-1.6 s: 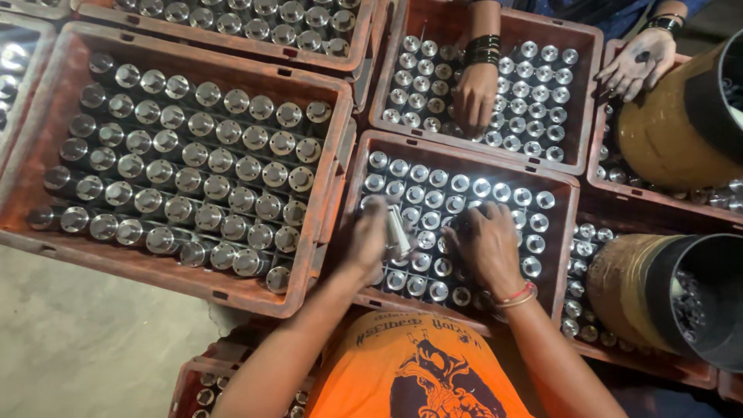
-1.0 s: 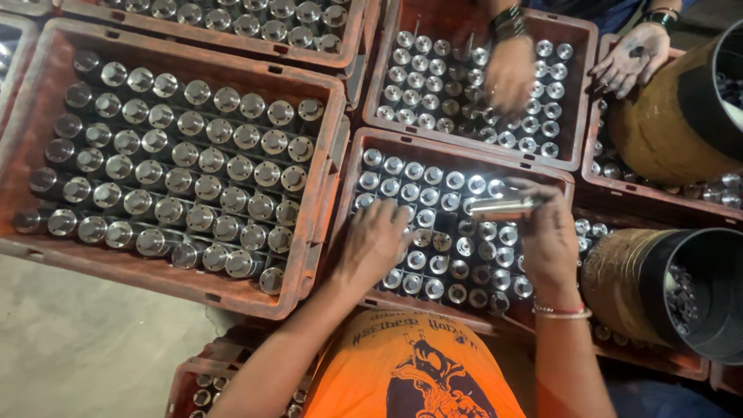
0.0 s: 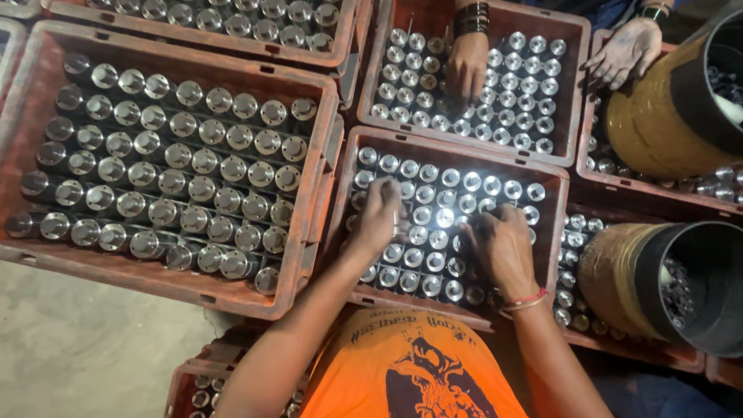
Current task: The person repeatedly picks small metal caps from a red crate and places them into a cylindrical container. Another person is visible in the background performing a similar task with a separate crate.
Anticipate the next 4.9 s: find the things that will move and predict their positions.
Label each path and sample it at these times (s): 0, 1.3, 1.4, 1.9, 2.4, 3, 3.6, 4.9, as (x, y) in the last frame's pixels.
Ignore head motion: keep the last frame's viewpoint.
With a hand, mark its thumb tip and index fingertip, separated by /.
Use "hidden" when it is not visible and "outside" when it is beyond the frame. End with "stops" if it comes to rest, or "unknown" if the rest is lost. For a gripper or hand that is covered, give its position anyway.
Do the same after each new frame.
shiny metal cylinder: hidden (413, 214) (423, 200) hidden hidden hidden hidden hidden
shiny metal cylinder: hidden (466, 202) (466, 202) (519, 193) (479, 198) hidden hidden hidden
left hand: (400, 191)/(388, 184) (426, 191)/(408, 178) (423, 208)/(411, 192) (439, 208)/(427, 190) (429, 184)/(416, 186) (421, 193)/(421, 180) (412, 194)/(394, 183) (403, 187)/(411, 174)
right hand: (464, 226)/(479, 219) (465, 204)/(477, 198) (464, 207)/(475, 199) (526, 177)/(506, 181) (466, 206)/(488, 194) (485, 210)/(494, 204) (503, 199)/(517, 186) (615, 199)/(586, 191)

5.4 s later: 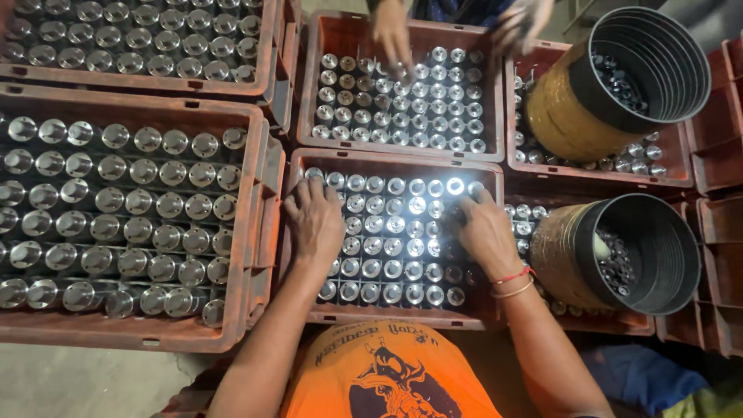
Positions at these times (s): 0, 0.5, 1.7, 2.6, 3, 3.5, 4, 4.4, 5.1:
shiny metal cylinder: hidden hidden hidden hidden (338, 171) (314, 177) hidden hidden hidden
shiny metal cylinder: hidden hidden hidden hidden hidden (505, 171) (462, 183) hidden hidden
left hand: (337, 200)/(329, 191) (348, 193)/(321, 172) (313, 199)/(302, 181) (316, 183)/(301, 165) (323, 175)/(319, 163) (322, 199)/(322, 187) (320, 182)/(318, 174) (321, 171)/(313, 162) (318, 170)/(309, 165)
right hand: (450, 214)/(458, 204) (472, 215)/(485, 202) (473, 210)/(479, 196) (469, 192)/(473, 180) (469, 185)/(469, 182) (528, 162)/(513, 165) (448, 186)/(458, 175) (451, 188)/(462, 178) (485, 156)/(482, 160)

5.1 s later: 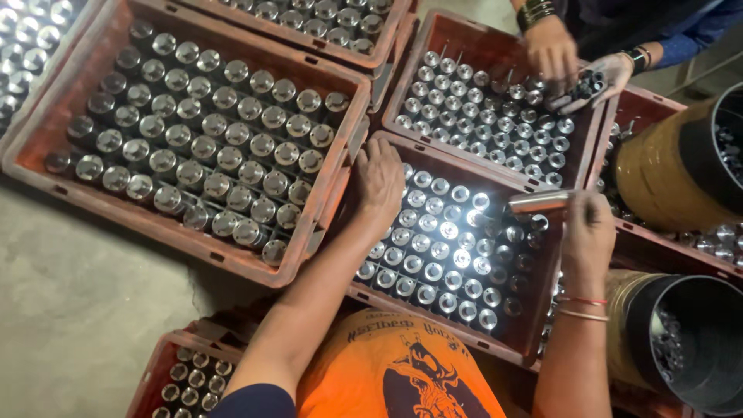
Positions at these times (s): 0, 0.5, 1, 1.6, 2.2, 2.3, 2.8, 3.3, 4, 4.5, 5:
left hand: (390, 159)/(383, 153) (413, 133)/(422, 138) (393, 161)/(398, 146) (407, 164)/(398, 157) (397, 184)/(403, 158) (406, 178)/(412, 157) (425, 178)/(418, 176) (426, 170)/(418, 157) (434, 186)/(432, 181) (449, 191)/(435, 182) (444, 186)/(438, 156)
right hand: (561, 194)/(555, 198) (514, 213)/(520, 186) (502, 203)/(504, 196) (520, 196)/(521, 195) (477, 203)/(492, 184) (476, 202)/(490, 184) (476, 193)/(486, 189) (472, 190)/(482, 188) (459, 208)/(464, 194) (538, 230)/(552, 223) (573, 220)/(585, 217)

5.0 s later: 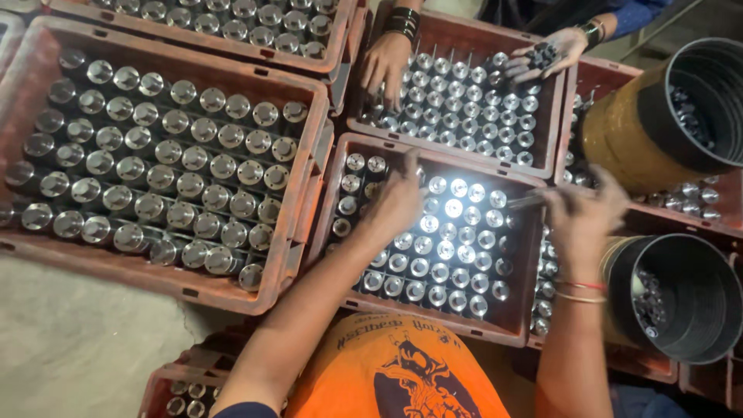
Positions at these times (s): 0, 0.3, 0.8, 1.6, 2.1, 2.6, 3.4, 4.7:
shiny metal cylinder: (528, 201) (604, 209) (519, 196) stops
left hand: (419, 178)/(409, 147) (417, 181)/(422, 170) (434, 211)/(428, 200) (426, 208)/(430, 197) (460, 234)/(466, 228) (449, 228)/(474, 230) (468, 236)/(469, 229) (478, 268)/(496, 255)
right hand: (548, 195)/(558, 189) (633, 190)/(598, 185) (512, 197)/(524, 190) (499, 241)/(503, 237) (503, 235)/(517, 215) (481, 254)/(494, 230) (503, 255)/(510, 242) (510, 257)/(520, 251)

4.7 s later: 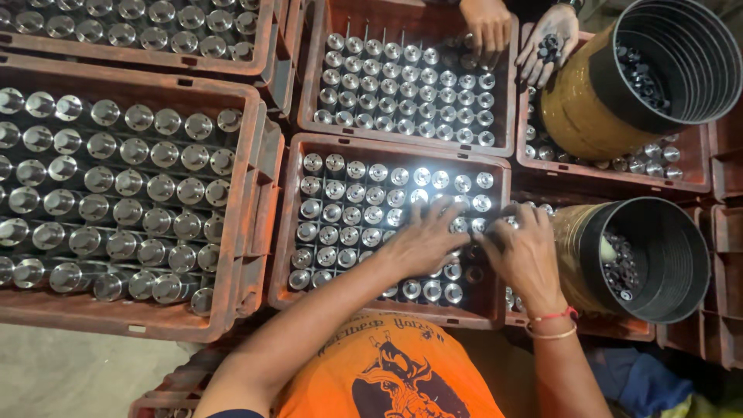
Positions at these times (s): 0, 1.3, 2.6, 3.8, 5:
left hand: (454, 251)/(470, 237) (460, 256)/(466, 247) (321, 201)/(305, 175) (320, 197)/(317, 193) (311, 189)/(322, 186)
right hand: (483, 237)/(492, 230) (496, 260)/(481, 237) (343, 207)/(340, 194) (339, 214)/(335, 197) (369, 262)/(377, 254)

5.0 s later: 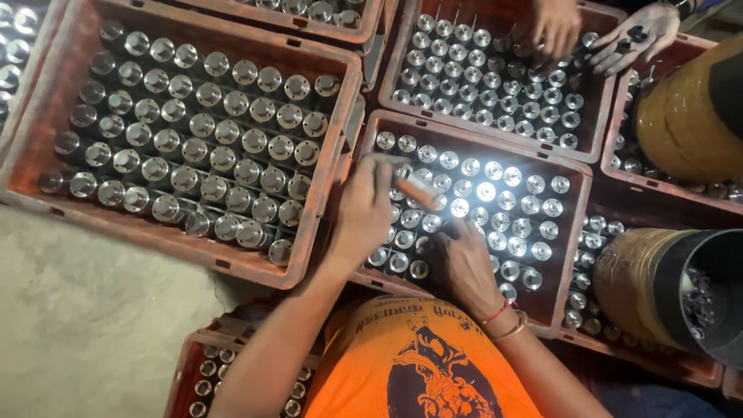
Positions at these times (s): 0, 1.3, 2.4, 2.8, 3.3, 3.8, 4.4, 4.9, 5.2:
shiny metal cylinder: hidden hidden (472, 255) (478, 255) (486, 256) (482, 268) hidden hidden hidden
left hand: (383, 167)/(393, 167) (378, 219)/(382, 212) (417, 226)/(411, 193) (409, 243)/(416, 235) (403, 265)/(403, 255) (409, 266)/(401, 243) (416, 269)/(417, 274) (432, 253)/(423, 248) (414, 272)/(423, 259)
right hand: (424, 249)/(433, 243) (435, 256)/(442, 237) (462, 256)/(473, 235) (464, 264)/(470, 252) (494, 262)/(501, 250) (471, 270)/(493, 250) (485, 267)/(493, 257) (500, 269)/(508, 254) (485, 276)/(492, 258)

